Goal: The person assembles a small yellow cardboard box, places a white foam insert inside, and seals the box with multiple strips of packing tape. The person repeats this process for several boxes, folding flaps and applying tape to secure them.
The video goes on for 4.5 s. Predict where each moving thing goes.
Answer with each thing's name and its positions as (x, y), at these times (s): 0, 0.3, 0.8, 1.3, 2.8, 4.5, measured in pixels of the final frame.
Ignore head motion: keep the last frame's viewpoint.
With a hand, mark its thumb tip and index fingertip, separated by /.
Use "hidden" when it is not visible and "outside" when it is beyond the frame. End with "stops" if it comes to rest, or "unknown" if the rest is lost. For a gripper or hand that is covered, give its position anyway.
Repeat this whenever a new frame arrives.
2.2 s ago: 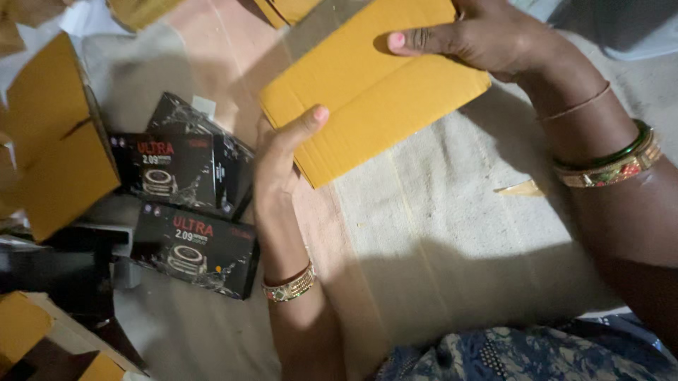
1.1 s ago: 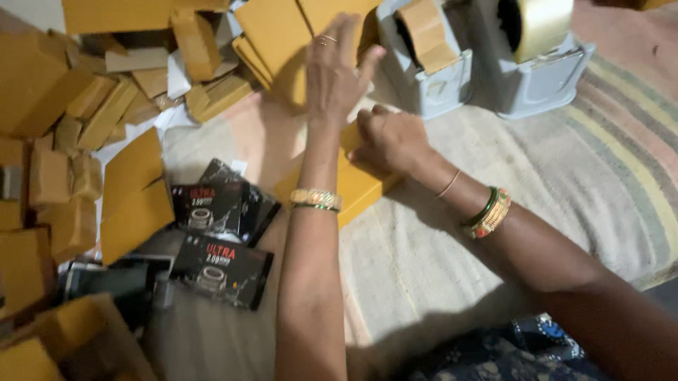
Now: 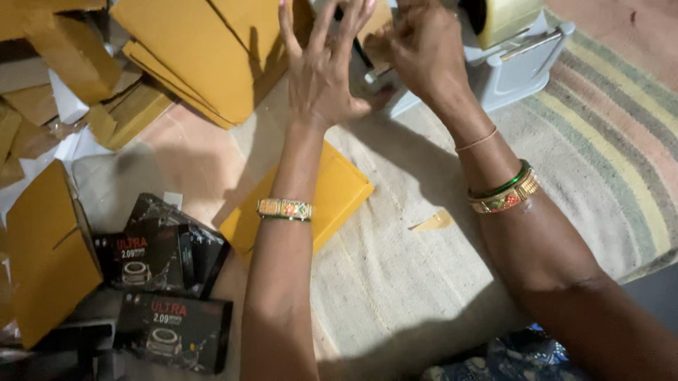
strip of brown packing tape: (376, 40) (399, 69) (431, 85) (268, 120) (265, 121) hidden
left hand: (385, 88)/(362, 0) (390, 87)/(366, 11) (385, 81)/(359, 19) (240, 56)/(244, 68) (297, 192)/(273, 165) (243, 239)/(225, 203)
right hand: (388, 35)/(409, 45) (420, 79)/(442, 90) (459, 90)/(462, 93) (289, 131)/(286, 128) (264, 110)/(273, 128) unknown

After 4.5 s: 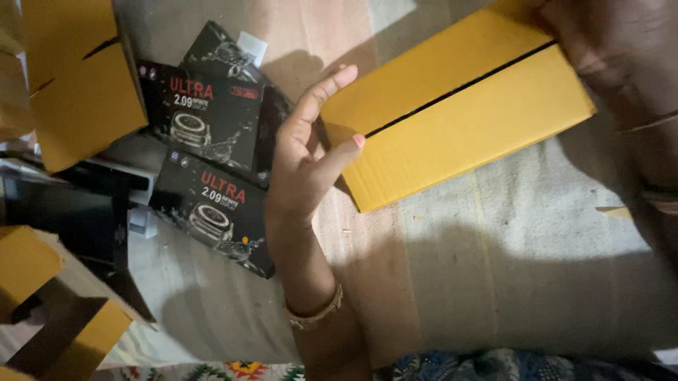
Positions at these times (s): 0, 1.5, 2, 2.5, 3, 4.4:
strip of brown packing tape: hidden (514, 64) (479, 89) (474, 90) (490, 82) (468, 77)
left hand: (358, 139)/(351, 77) (510, 165)/(431, 61) (493, 159)/(390, 55) (482, 174)/(465, 117) (482, 177)/(466, 107) (511, 161)/(410, 66)

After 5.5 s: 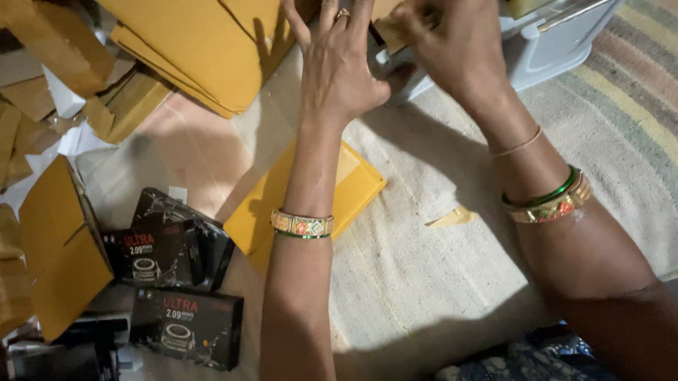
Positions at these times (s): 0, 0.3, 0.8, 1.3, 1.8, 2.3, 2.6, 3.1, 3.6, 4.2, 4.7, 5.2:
small yellow cardboard box: (307, 196) (307, 196) (307, 196) (307, 196) (283, 211) (288, 210) (294, 206) (298, 196) (301, 197) (291, 204) stops
strip of brown packing tape: (347, 164) (347, 164) (347, 164) (347, 164) hidden hidden hidden (331, 155) (337, 156) (318, 158) hidden hidden
strip of brown packing tape: (392, 32) (420, 49) (450, 74) (380, 139) (273, 221) (270, 224) (273, 215) (267, 218) (262, 220) (273, 210) (268, 213) (268, 213)
left hand: (371, 75)/outside (389, 62)/outside (397, 61)/outside (283, 166)/(264, 148) (213, 229)/(234, 198) (262, 222)/(235, 201) (268, 223)/(239, 201) (254, 229)/(227, 207) (270, 234)/(235, 211) (261, 228)/(231, 204) (382, 94)/outside (367, 41)/outside
right hand: (398, 8)/(414, 6) (445, 41)/(456, 58) (466, 78)/(475, 74) (381, 132)/(377, 127) (278, 211)/(262, 199) (282, 206)/(267, 196) (281, 203)/(267, 161) (254, 262)/(231, 221) (281, 270)/(260, 196) (308, 152)/(309, 101) (408, 5)/(429, 21) (440, 39)/(452, 42)

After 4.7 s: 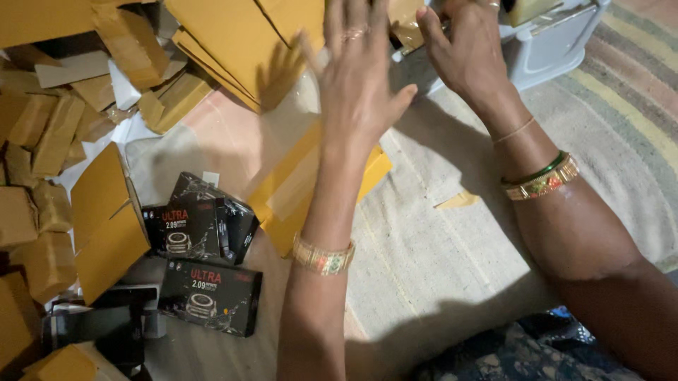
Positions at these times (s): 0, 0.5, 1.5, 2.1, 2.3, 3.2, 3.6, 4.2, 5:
small yellow cardboard box: (312, 185) (312, 185) (319, 181) (326, 188) (324, 191) (310, 171) (313, 166) (299, 171) (320, 156)
strip of brown packing tape: (291, 190) (291, 190) (301, 188) (306, 190) (303, 195) (334, 205) (331, 204) hidden hidden
strip of brown packing tape: hidden (428, 41) (302, 101) (289, 122) (294, 112) (347, 172) (324, 169) (306, 176) (309, 152)
left hand: (398, 89)/(378, 7) (387, 46)/outside (283, 210)/(267, 212) (309, 215)/(266, 218) (298, 223)/(271, 217) (305, 189)/(262, 124) (306, 191)/(251, 128) (318, 220)/(235, 131) (316, 180)/(257, 129)
right hand: (423, 16)/(442, 30) (449, 42)/(459, 45) (314, 105)/(312, 92) (304, 130)/(313, 122) (308, 122)/(319, 116) (366, 153)/(359, 126) (336, 159)/(322, 137) (333, 153)/(318, 138) (346, 147)/(308, 88)

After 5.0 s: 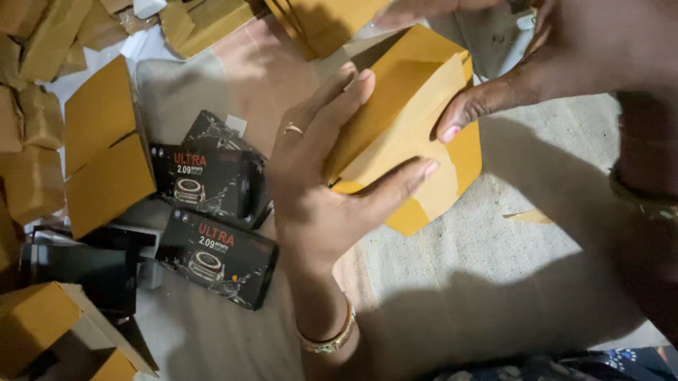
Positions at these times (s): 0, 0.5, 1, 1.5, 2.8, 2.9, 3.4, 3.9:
small yellow cardboard box: (413, 132) (395, 119) (402, 119) (383, 115) (371, 153) (360, 143) (351, 128) (364, 128)
strip of brown packing tape: (408, 125) (387, 107) (393, 97) (374, 75) (312, 115) (312, 100) (299, 81) (296, 100)
left hand: (413, 164)/(364, 79) (406, 144)/(374, 113) (373, 120)/(361, 107) (352, 130)/(349, 98) (300, 102)/(295, 92) (293, 98)/(291, 88) (276, 88)/(280, 85) (277, 107)/(274, 106)
right hand: (449, 127)/(421, 36) (411, 159)/(384, 86) (394, 85)/(397, 82) (383, 133)/(363, 108) (328, 81)/(340, 38) (334, 88)/(349, 44) (390, 122)/(418, 77) (443, 82)/(449, 69)

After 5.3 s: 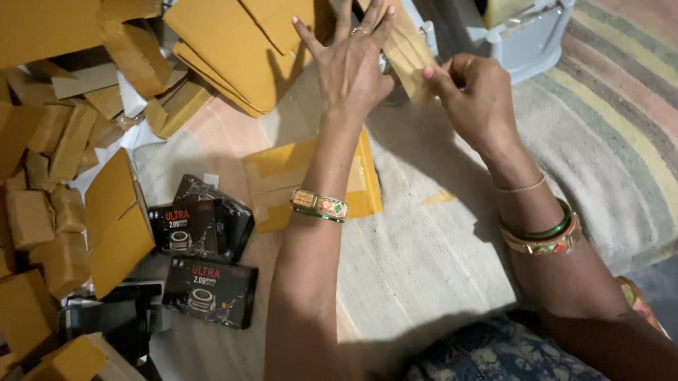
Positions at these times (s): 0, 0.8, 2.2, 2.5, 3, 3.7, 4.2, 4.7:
small yellow cardboard box: (310, 180) (324, 179) (281, 218) (277, 221) (276, 240) (269, 226) (263, 220) (247, 225)
strip of brown packing tape: (254, 193) hidden (314, 254) (315, 255) (315, 270) (317, 264) stops
strip of brown packing tape: (408, 55) (422, 51) (279, 206) (261, 211) (258, 193) (255, 207) (255, 188) (231, 207)
left hand: (375, 75)/(387, 10) (345, 169)/(354, 132) (287, 205)/(248, 161) (289, 215)/(245, 161) (288, 200)/(244, 190) (269, 213)/(246, 190) (227, 191)/(230, 175) (239, 218)/(217, 187)
right hand: (424, 70)/(431, 78) (425, 66)/(437, 66) (292, 200)/(302, 186) (273, 201)/(280, 188) (287, 198)/(275, 161) (267, 240)/(249, 186) (263, 197)/(254, 160) (252, 204)/(249, 177)

